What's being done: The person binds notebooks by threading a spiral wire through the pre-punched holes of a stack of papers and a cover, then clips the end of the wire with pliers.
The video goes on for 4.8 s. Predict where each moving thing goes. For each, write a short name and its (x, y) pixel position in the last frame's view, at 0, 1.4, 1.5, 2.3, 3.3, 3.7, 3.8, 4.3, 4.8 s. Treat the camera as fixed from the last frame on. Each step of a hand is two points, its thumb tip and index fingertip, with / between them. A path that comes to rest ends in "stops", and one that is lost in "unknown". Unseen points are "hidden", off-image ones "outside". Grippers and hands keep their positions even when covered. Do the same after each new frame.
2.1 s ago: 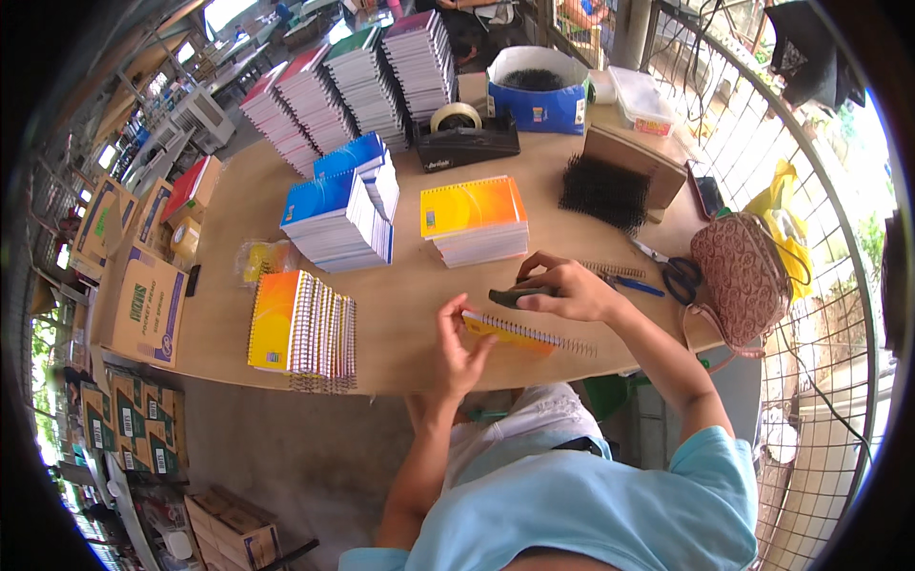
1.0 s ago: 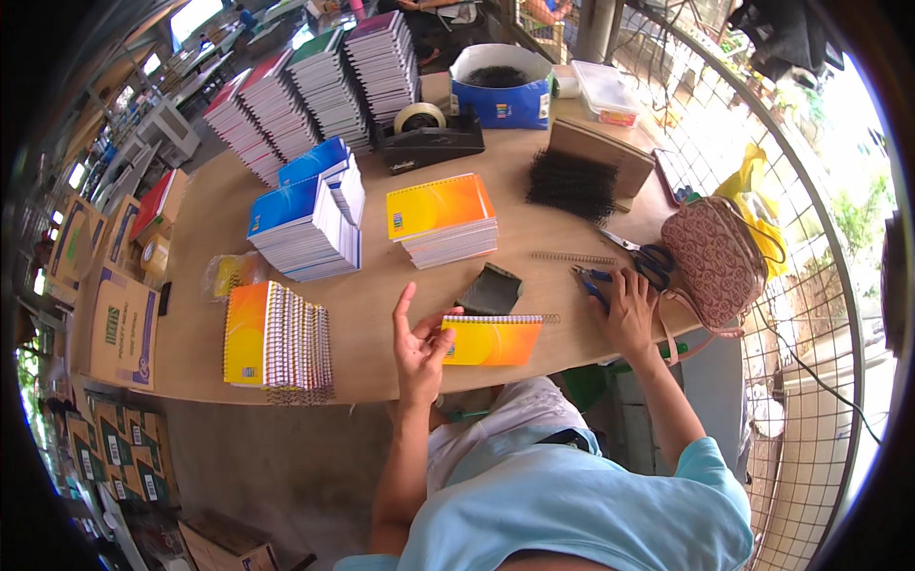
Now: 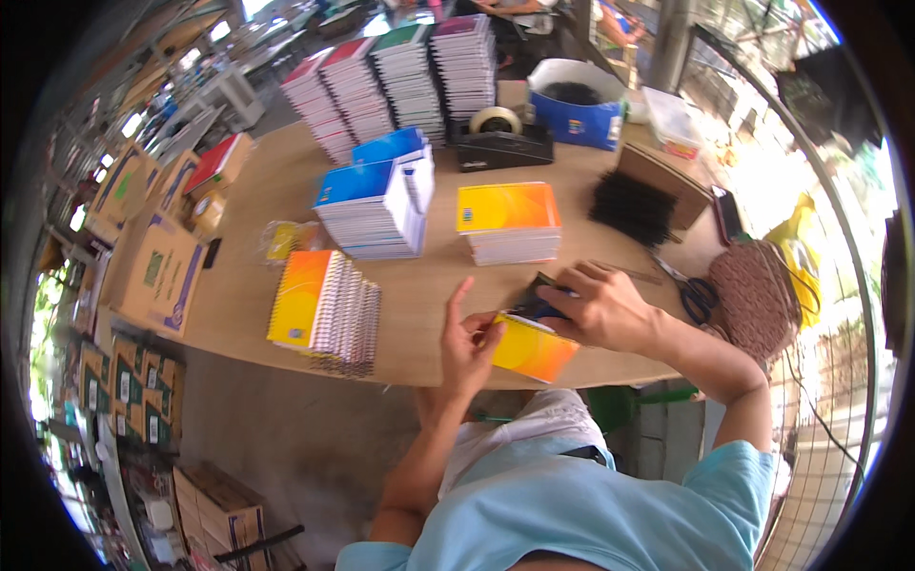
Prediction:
yellow-orange notebook: (532, 348) (297, 294) stops
yellow-orange notebook: (506, 207) (506, 207) (502, 207) (520, 345) stops
dark green rubber pad: (535, 295) (535, 295) (535, 295) (535, 295) (535, 295) (535, 295) (535, 295) (568, 299) (562, 328)
blue-handled pliers: (538, 304) (626, 290) (623, 289) (634, 295) stops
black spiral wire: (629, 273) (629, 273) (629, 273) (616, 310) (594, 332) (592, 333) (591, 337) (609, 346) (600, 346)
left hand: (504, 322)/(470, 280) (468, 197)/(446, 188) (470, 195)/(449, 191) (498, 341)/(493, 333) (505, 344)/(499, 336) (505, 345)/(501, 338) (503, 345)/(501, 338) (527, 353)/(490, 338) (531, 353)/(494, 336)
right hand: (560, 327)/(545, 299) (617, 296)/(622, 275) (616, 292)/(618, 273) (585, 322)/(578, 311) (572, 347)/(564, 329) (564, 347)/(561, 331) (563, 350)/(556, 332) (575, 322)/(554, 306) (573, 336)/(562, 321)

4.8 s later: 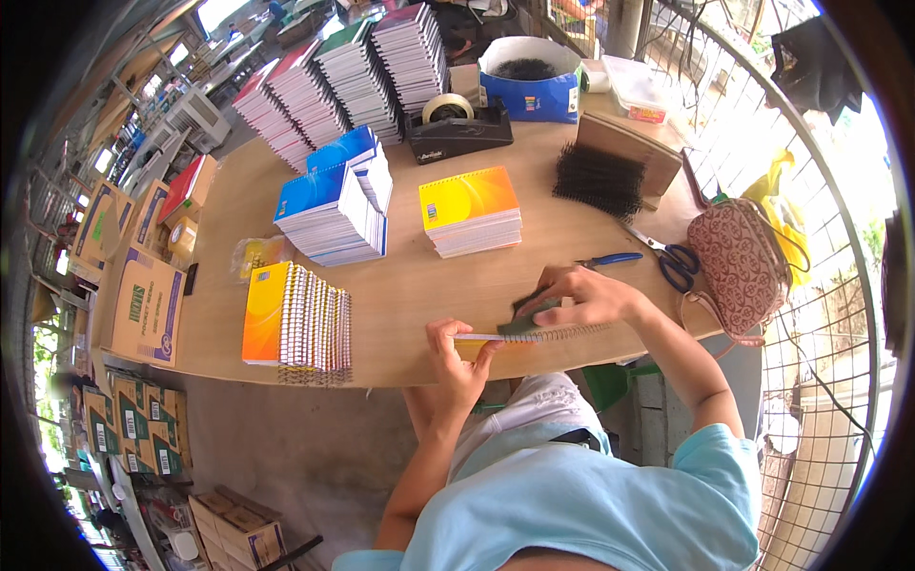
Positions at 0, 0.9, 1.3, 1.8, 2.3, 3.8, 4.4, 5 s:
yellow-orange notebook: (493, 340) (496, 335) (504, 342) (499, 349) (506, 349) (267, 315) (259, 316) (259, 316)
dark green rubber pad: (529, 314) (493, 303) (480, 312) (496, 305) (496, 305) (496, 305) (551, 279) (551, 272)
blue-handled pliers: (608, 261) (608, 261) (608, 261) (601, 275) (515, 302) (590, 284) (600, 283) (600, 283)
black spiral wire: (558, 334) (517, 330) (514, 334) (508, 331) (514, 326) (243, 314) hidden hidden
left hand: (505, 341)/(464, 329) (499, 338)/(453, 308) (466, 335)/(431, 299) (459, 335)/(415, 287) (472, 334)/(418, 285) (250, 352)/(233, 333) (429, 194)/(404, 190) (433, 189)/(418, 185)
right hand: (543, 320)/(534, 305) (508, 304)/(518, 299) (497, 313)/(499, 310) (605, 289)/(603, 255) (530, 308)/(515, 273) (596, 289)/(602, 265) (559, 290)/(565, 246) (576, 190)/(574, 179)

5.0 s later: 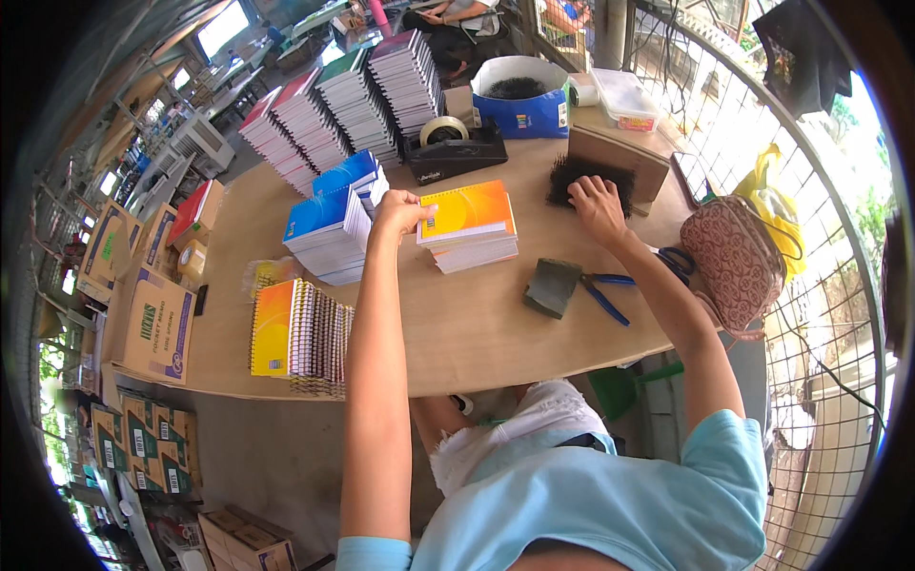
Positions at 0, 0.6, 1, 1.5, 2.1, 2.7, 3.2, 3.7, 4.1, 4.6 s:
yellow-orange notebook: (463, 211) (470, 319) (487, 326) (486, 331) (483, 334) (487, 336) (491, 334) (496, 336) (492, 342) (495, 344)
dark green rubber pad: (552, 287) (552, 287) (552, 287) (552, 287) (552, 287) (552, 287) (552, 287) (547, 289) (551, 296) (539, 322)
black spiral wire: hidden (580, 244) (555, 301) (547, 314) (544, 317) (540, 322) (538, 324) (563, 327) (564, 336) (566, 345)
left hand: (438, 206)/(423, 203) (427, 324)/(430, 300) (471, 332)/(464, 324) (468, 333)/(462, 327) (466, 335)/(461, 329) (474, 336)/(469, 332) (478, 336)/(472, 332) (505, 339)/(476, 328) (498, 346)/(466, 336) (508, 343)/(470, 330)
right hand: (574, 202)/(572, 192) (587, 249)/(574, 236) (546, 306)/(536, 296) (538, 319)/(528, 311) (538, 329)/(525, 317) (526, 334)/(525, 315) (525, 336)/(521, 315) (543, 305)/(536, 259) (568, 312)/(543, 277) (557, 321)/(539, 328)

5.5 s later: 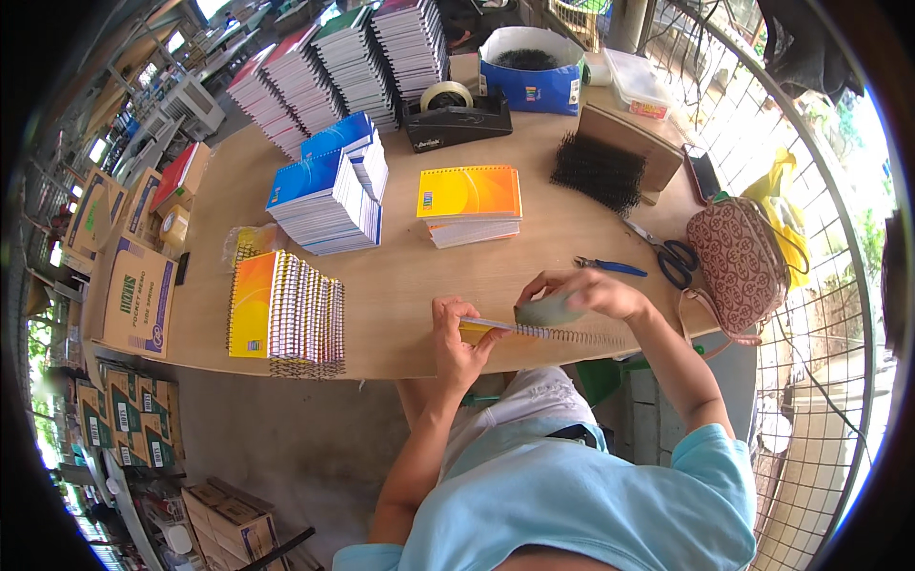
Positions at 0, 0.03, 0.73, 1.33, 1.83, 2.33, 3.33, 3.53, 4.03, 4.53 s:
yellow-orange notebook: (496, 328) (500, 331) (503, 331) (508, 336) (499, 336) (499, 344) (205, 321) (251, 318) (248, 304) (248, 304)
yellow-orange notebook: (469, 191) (469, 191) (469, 191) (469, 191) (469, 191) (469, 191) (469, 191) (469, 191) (469, 191) (444, 190)
dark green rubber pad: (548, 308) (534, 314) (519, 312) (505, 294) (533, 270) (533, 270) (533, 270) (533, 270) (523, 272) (578, 253)
blue-handled pliers: (606, 268) (606, 268) (606, 268) (606, 268) (606, 277) (476, 300) (622, 255) (608, 268) (621, 266) (621, 266)
black spiral wire: (566, 335) (557, 341) (541, 335) (519, 329) (510, 317) (510, 322) (213, 311) (278, 301) hidden hidden
left hand: (511, 328)/(474, 313) (512, 328)/(475, 313) (519, 331)/(476, 310) (471, 320)/(449, 288) (464, 319)/(432, 278) (464, 323)/(429, 281) (184, 251)/(193, 243) (263, 236)/(272, 237) (340, 214)/(334, 186) (421, 177)/(404, 176)
right hand: (561, 308)/(535, 313) (555, 314)/(533, 312) (543, 309)/(524, 312) (520, 297)/(504, 291) (608, 291)/(616, 256) (518, 297)/(486, 279) (629, 254)/(632, 234) (622, 271)/(622, 247) (536, 314)/(538, 269) (590, 204)/(594, 189)

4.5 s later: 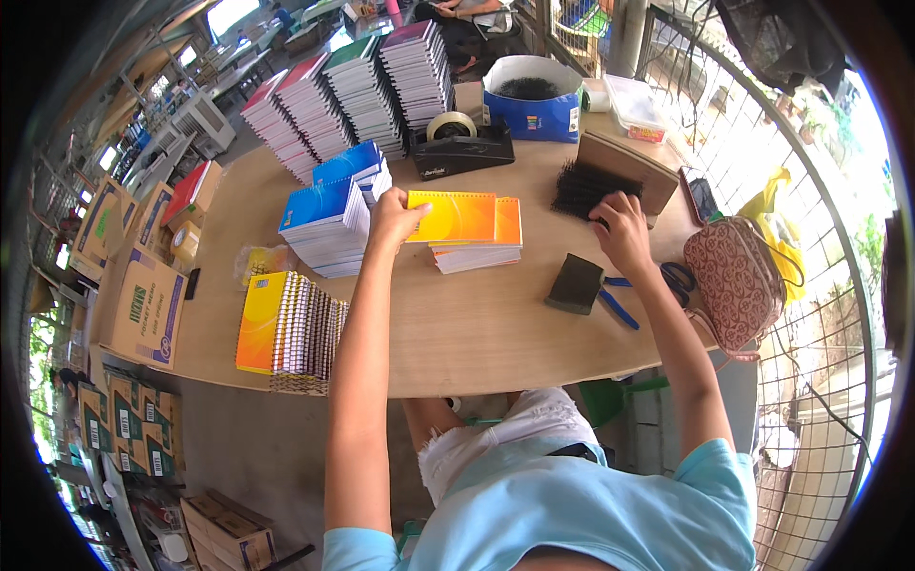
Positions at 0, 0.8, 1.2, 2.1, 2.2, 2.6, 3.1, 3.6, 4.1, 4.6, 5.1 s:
yellow-orange notebook: (452, 217) (480, 330) (482, 332) (483, 333) (484, 334) (472, 338) (489, 341) (505, 342) (507, 343) (507, 360) (499, 352)
dark green rubber pad: (575, 284) (575, 284) (575, 284) (575, 284) (575, 284) (566, 284) (536, 322) (525, 311) (516, 315) (501, 311) (502, 314)
black spiral wire: hidden (551, 303) (544, 315) (535, 323) (532, 322) (542, 322) (553, 345) (556, 351) (538, 343) (519, 354) (509, 335)
left hand: (430, 204)/(414, 202) (462, 327)/(456, 323) (463, 328)/(457, 324) (466, 331)/(461, 327) (467, 330)/(461, 327) (463, 335)/(447, 327) (499, 340)/(464, 323) (514, 344)/(476, 325) (516, 344)/(475, 320) (470, 335)/(448, 308) (460, 337)/(427, 295)
right hand: (591, 231)/(595, 215) (550, 304)/(539, 293) (529, 321)/(521, 312) (517, 331)/(521, 317) (517, 333)/(523, 320) (559, 295)/(559, 263) (542, 320)/(529, 325) (524, 331)/(536, 317) (525, 320)/(511, 317) (505, 316)/(497, 316) (591, 311)/(601, 271)

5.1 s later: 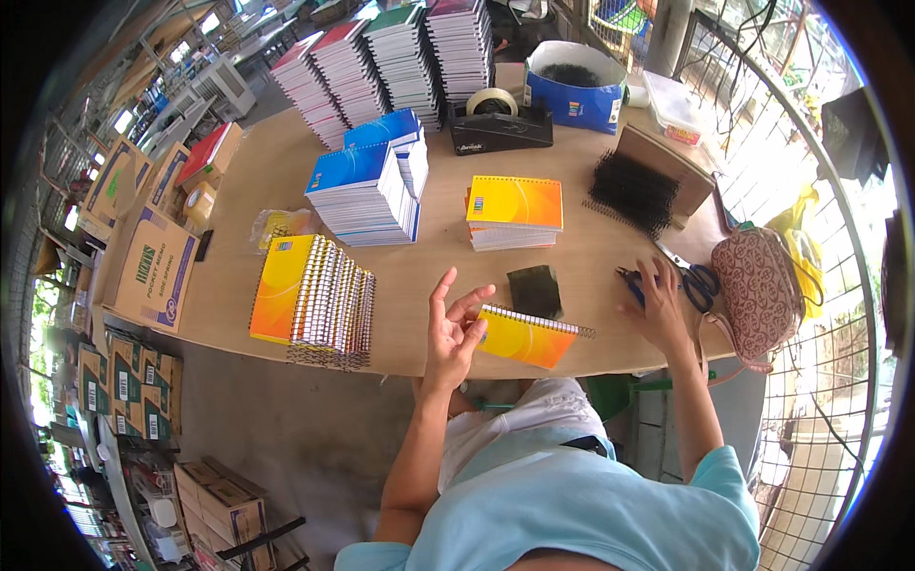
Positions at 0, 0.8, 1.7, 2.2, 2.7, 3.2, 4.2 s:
yellow-orange notebook: (526, 337) (514, 344) (514, 346) (351, 307) (275, 282) stops
yellow-orange notebook: (515, 201) (515, 201) (515, 201) (515, 201) (515, 201) (515, 201) (506, 298)
dark green rubber pad: (535, 291) (535, 291) (535, 291) (535, 291) (535, 291) (543, 296) (587, 285)
blue-handled pliers: (633, 284) (512, 305) (511, 308) (626, 250) (654, 293) (655, 304) (655, 304)
black spiral wire: (538, 320) (522, 321) (524, 325) (341, 275) (247, 273) hidden hidden
left hand: (487, 318)/(456, 272) (479, 323)/(440, 277) (482, 324)/(441, 278) (276, 305)/(268, 271) (243, 317)/(225, 288) (409, 286)/(378, 248) (462, 301)/(475, 278)
right hand: (617, 303)/(631, 264) (540, 316)/(527, 295) (540, 314)/(527, 298) (621, 260)/(623, 233) (652, 298)/(659, 282) (554, 332)/(547, 287) (612, 258)/(603, 247)

